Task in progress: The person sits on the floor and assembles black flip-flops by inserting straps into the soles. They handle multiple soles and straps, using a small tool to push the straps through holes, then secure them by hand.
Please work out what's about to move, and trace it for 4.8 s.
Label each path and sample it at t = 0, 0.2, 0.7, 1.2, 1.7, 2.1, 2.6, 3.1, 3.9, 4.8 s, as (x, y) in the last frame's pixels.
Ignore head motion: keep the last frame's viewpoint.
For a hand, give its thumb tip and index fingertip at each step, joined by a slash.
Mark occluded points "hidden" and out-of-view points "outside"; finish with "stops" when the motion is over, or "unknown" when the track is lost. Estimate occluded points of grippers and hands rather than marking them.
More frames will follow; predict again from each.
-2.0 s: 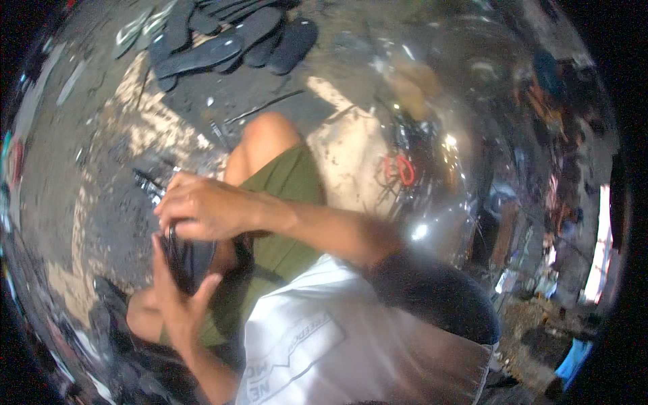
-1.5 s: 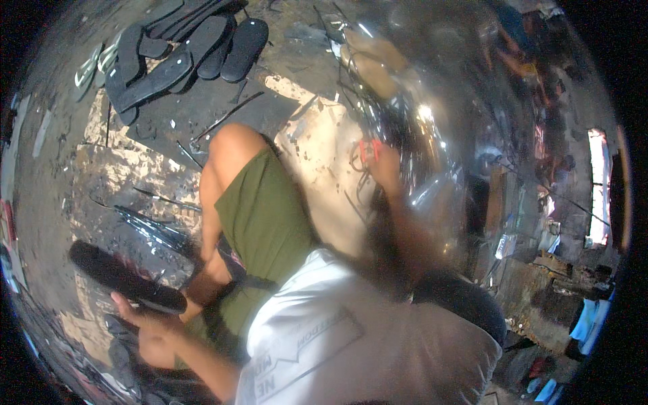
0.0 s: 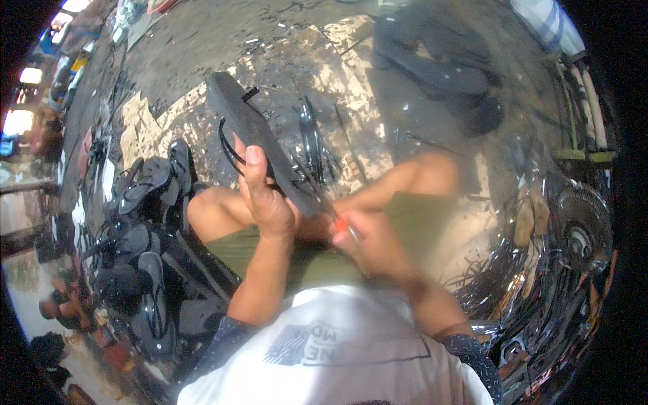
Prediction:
black flip-flop: (263, 144) (224, 142) hidden hidden hidden hidden hidden hidden hidden hidden
orange-handled scissors: (337, 222) (370, 218) (454, 208) (494, 202) stops
black flip-flop sole: hidden hidden (479, 114) (287, 96) (232, 260) (202, 239) (202, 239) (202, 239) (239, 281) (254, 204)
pair of black straps: hidden hidden hidden hidden (313, 142) (284, 184) (267, 190) (251, 189) hidden hidden
left hand: (250, 149)/(252, 124) (228, 151)/(215, 134) (109, 285)/(87, 284) (191, 197)/(187, 178) (214, 237)/(183, 220) (251, 164)/(251, 145) (249, 192)/(246, 179) (261, 196)/(252, 186) (227, 258)/(212, 237) (262, 218)/(242, 190)
right hand: (329, 237)/(334, 222) (375, 221)/(378, 208) (469, 133)/(475, 131) (343, 102)/(326, 91) (313, 117)/(319, 113) (287, 176)/(286, 168) (284, 186)/(273, 169) (278, 198)/(266, 187) (400, 395)/(364, 397) (274, 216)/(285, 208)

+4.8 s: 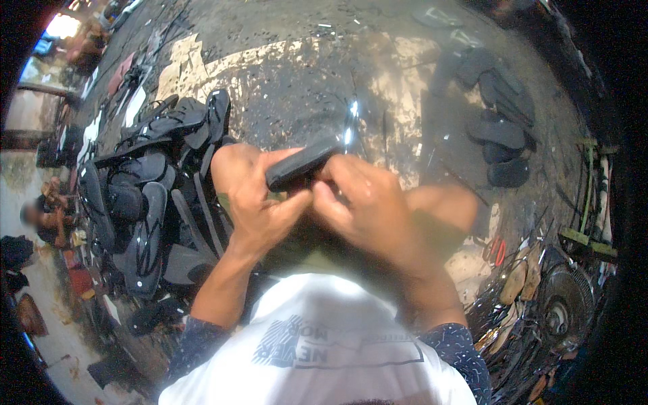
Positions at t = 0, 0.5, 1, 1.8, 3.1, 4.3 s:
black flip-flop sole: (302, 165) (328, 145) (335, 141) (338, 132) (341, 147) (379, 143)
pair of black straps: hidden hidden hidden hidden (339, 127) (334, 192)
left hand: (300, 183)/(292, 149) (321, 175)/(316, 133) (318, 170)/(318, 125) (323, 167)/(326, 119) (278, 147)/(269, 126) (302, 159)/(310, 145)
right hand: (320, 183)/(333, 178) (339, 156)/(347, 150) (340, 158)/(346, 149) (347, 147)/(353, 140) (364, 160)/(343, 157) (381, 142)/(367, 139)

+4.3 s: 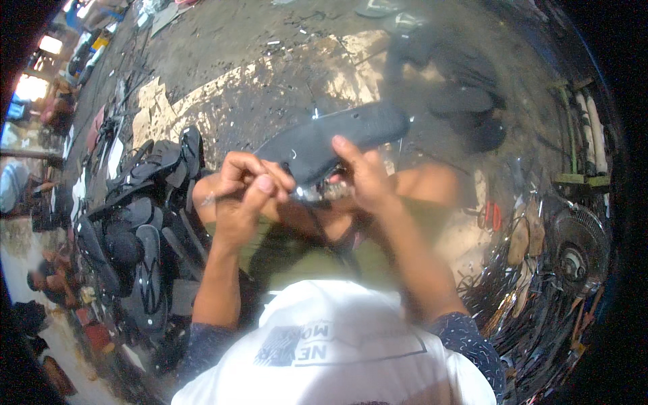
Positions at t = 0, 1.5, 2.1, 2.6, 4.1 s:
black flip-flop sole: (332, 142) (269, 165) (283, 160) (290, 159) (304, 169)
pair of black straps: (299, 197) (250, 204) hidden hidden hidden
left hand: (262, 174)/(268, 160) (289, 173)/(282, 160) (299, 179)/(291, 161) (304, 177)/(297, 159) (305, 186)/(303, 162)
right hand: (336, 140)/(326, 142) (299, 163)/(309, 153) (301, 158)/(308, 149) (307, 162)/(313, 156) (311, 176)/(319, 174)

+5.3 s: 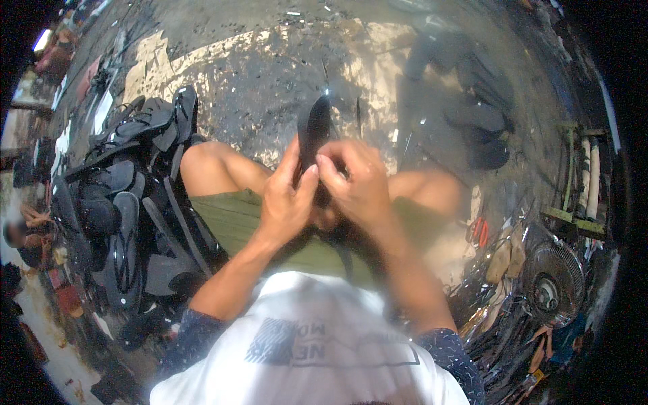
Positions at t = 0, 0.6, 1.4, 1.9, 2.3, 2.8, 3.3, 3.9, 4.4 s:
black flip-flop sole: (314, 142) (301, 138) (308, 167) hidden hidden hidden hidden hidden hidden
pair of black straps: hidden (312, 139) (326, 161) hidden hidden hidden hidden hidden hidden
black flip-flop sole: (474, 115) (474, 115) (474, 115) (474, 115) (452, 104) (210, 185) (192, 178) stops
pair of black straps: hidden hidden hidden hidden hidden (322, 136) (306, 136) (271, 143) (283, 162)
left hand: (313, 169)/(302, 132) (264, 152)/(267, 130) (266, 189)/(266, 168) (80, 194)/(80, 177) unknown
right hand: (321, 161)/(326, 154) (346, 165)/(355, 145) (385, 144)/(386, 138) (380, 103)/(388, 75) (438, 122)/(435, 96) (315, 124)/(316, 118) (307, 121)/(313, 113) (294, 153)/(287, 132) (296, 180)/(299, 165)

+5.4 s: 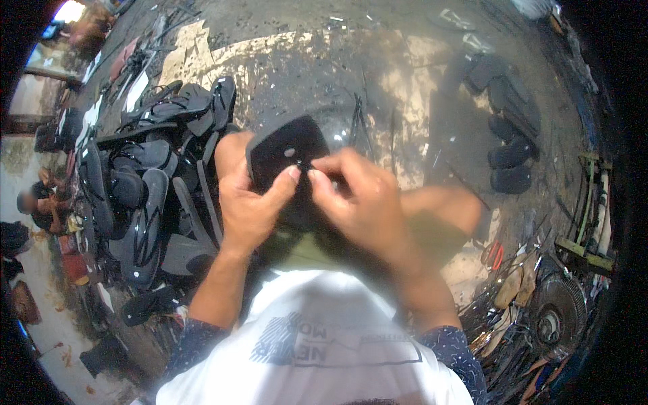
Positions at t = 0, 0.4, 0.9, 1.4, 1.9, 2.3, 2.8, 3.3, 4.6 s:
black flip-flop sole: (289, 167) (295, 167) (326, 149) (352, 142) (353, 146) (361, 142) (328, 162) (314, 151) (340, 143)
pair of black straps: (307, 168) (309, 178) (338, 152) (359, 132) (376, 118) (375, 157) (327, 202) (343, 201) hidden
left hand: (294, 171)/(288, 151) (300, 177)/(290, 157) (322, 178)/(316, 134) (332, 176)/(330, 130) (311, 175)/(310, 153) (339, 190)/(348, 177) (299, 110)/(317, 107) (311, 139)/(308, 124) (350, 188)/(335, 130)
right hand: (315, 178)/(325, 170) (317, 184)/(330, 177) (341, 161)/(352, 154) (356, 162)/(363, 150) (375, 148)/(355, 155) (372, 151)/(358, 155) (359, 156)/(342, 157) (387, 129)/(402, 122) (345, 161)/(351, 154)

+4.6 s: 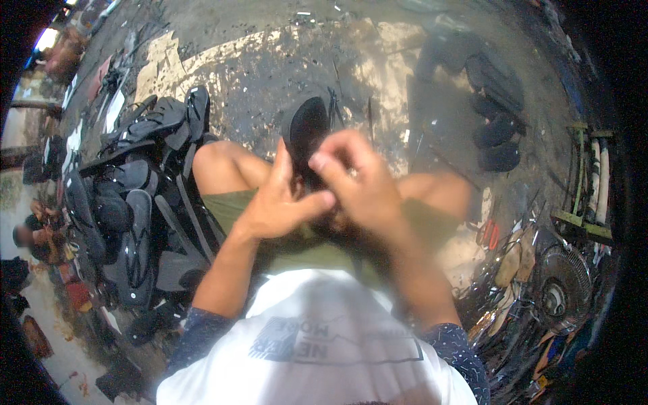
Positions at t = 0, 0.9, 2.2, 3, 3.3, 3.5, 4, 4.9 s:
black flip-flop sole: hidden hidden (512, 160) (259, 224) stops
thin black strap: hidden hidden hidden (338, 131) (302, 158) (286, 156) (296, 151) hidden
thin black strap: hidden hidden hidden hidden (337, 106) (335, 130) (322, 106) hidden
left hand: (327, 185)/(305, 127) (314, 172)/(307, 138) (62, 192)/(55, 166) (213, 175)/(188, 149) (269, 127)/(269, 116) (250, 141)/(254, 122) (275, 135)/(277, 119) (226, 169)/(206, 136)
right hand: (317, 158)/(323, 151) (318, 163)/(327, 157) (488, 150)/(508, 163) (331, 109)/(336, 108) (296, 137)/(299, 133) (334, 100)/(342, 102) (328, 120)/(328, 102) (354, 209)/(352, 196)

